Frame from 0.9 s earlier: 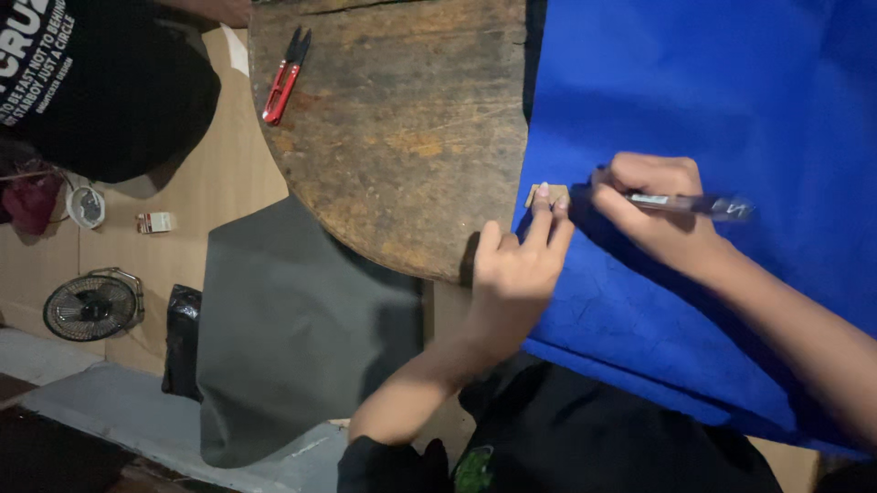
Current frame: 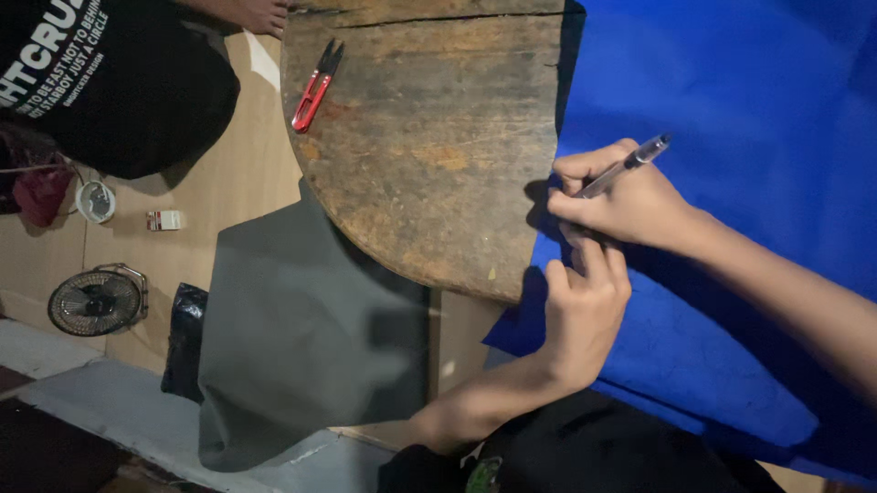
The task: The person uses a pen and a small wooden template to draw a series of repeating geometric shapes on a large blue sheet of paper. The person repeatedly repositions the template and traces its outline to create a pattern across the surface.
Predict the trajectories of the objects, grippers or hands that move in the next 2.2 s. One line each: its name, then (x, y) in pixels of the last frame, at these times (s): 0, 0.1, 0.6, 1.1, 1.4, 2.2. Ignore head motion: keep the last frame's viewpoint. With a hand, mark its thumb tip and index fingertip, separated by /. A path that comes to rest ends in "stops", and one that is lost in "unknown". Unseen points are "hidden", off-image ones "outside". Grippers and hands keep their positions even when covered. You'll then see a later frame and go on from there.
ballpoint pen: (617, 170) (610, 175) (617, 178) (639, 164) (659, 171) (673, 187)
left hand: (574, 250)/(593, 252) (571, 250)/(593, 255) (564, 250)/(602, 275) (564, 246)/(598, 240) (572, 247)/(591, 255) (577, 265)/(596, 257)
right hand: (549, 200)/(584, 209) (547, 203)/(584, 211) (554, 196)/(584, 209) (564, 183)/(602, 194) (588, 187)/(637, 192) (597, 195)/(645, 212)

